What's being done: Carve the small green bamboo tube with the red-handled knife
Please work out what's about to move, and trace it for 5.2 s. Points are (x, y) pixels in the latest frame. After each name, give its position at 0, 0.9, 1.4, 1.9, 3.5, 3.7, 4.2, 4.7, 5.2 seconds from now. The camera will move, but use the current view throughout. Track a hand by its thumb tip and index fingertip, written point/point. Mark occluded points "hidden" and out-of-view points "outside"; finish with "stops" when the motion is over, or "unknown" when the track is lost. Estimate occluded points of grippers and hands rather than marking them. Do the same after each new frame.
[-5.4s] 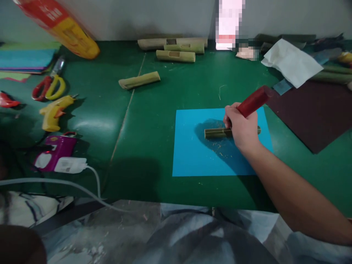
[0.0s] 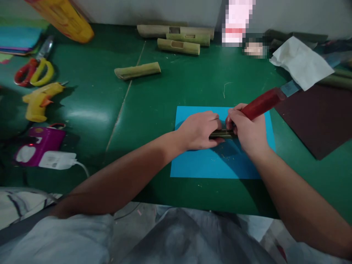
red-handled knife: (254, 109) (252, 112) (252, 112) (250, 112) (254, 107) (255, 103) (253, 103) (249, 101) (252, 103)

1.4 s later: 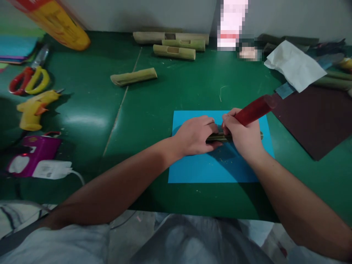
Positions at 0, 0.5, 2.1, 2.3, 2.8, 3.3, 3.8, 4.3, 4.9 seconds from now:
red-handled knife: (248, 115) (246, 116) (250, 110) (251, 107) (249, 106) (245, 105) (248, 106) (244, 106) (248, 106)
right hand: (219, 116)/(228, 125) (219, 116)/(226, 125) (223, 115)/(231, 124) (225, 113)/(230, 122) (223, 113)/(229, 121) (222, 115)/(230, 122) (222, 110)/(229, 120) (220, 116)/(229, 122) (221, 108)/(229, 120)

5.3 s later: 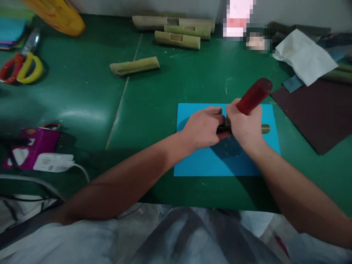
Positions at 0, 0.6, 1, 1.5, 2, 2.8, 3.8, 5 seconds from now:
red-handled knife: (249, 102) (255, 98) (252, 96) (259, 96) (258, 97) (257, 99) (261, 97) (256, 99)
small green bamboo tube: (229, 129) (236, 129) stops
right hand: (224, 109)/(234, 116) (226, 101)/(235, 113) (224, 104)/(237, 113) (228, 100)/(236, 112) (227, 101)/(236, 112) (224, 95)/(236, 113) (229, 104)/(237, 115) (229, 106)/(237, 114)

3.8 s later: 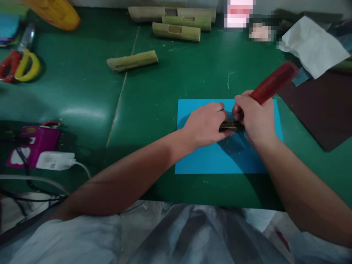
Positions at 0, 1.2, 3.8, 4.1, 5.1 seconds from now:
red-handled knife: (265, 91) (260, 94) (259, 98) (276, 81) (262, 97)
left hand: (229, 129)/(222, 123) (221, 94)/(226, 115) unknown
right hand: (231, 99)/(240, 110) (231, 101)/(240, 109) (227, 101)/(237, 111) (224, 100)/(235, 113) (228, 95)/(239, 112)

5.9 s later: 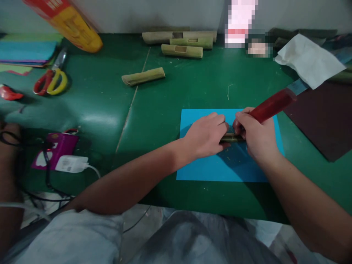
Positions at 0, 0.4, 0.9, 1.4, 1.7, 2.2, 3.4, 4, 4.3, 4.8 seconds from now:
red-handled knife: (265, 111) (266, 117) (268, 118) (264, 119) (255, 118) (252, 117) (260, 108) (261, 107) (261, 107) (257, 106)

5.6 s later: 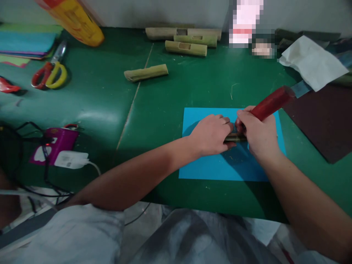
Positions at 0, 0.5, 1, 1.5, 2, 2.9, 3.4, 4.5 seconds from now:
red-handled knife: (265, 109) (262, 109) (266, 107) (265, 108) (259, 109) (258, 108) (268, 102) (246, 114)
small green bamboo tube: (243, 137) (242, 137) (242, 137) (243, 137) (239, 136) (240, 137) (244, 136) (232, 135)
right hand: (233, 110)/(243, 122) (230, 111)/(241, 122) (232, 112)/(245, 124) (234, 112)/(242, 121) (228, 115)/(242, 123) (230, 114)/(242, 122) (234, 108)/(248, 124) (225, 115)/(235, 123)

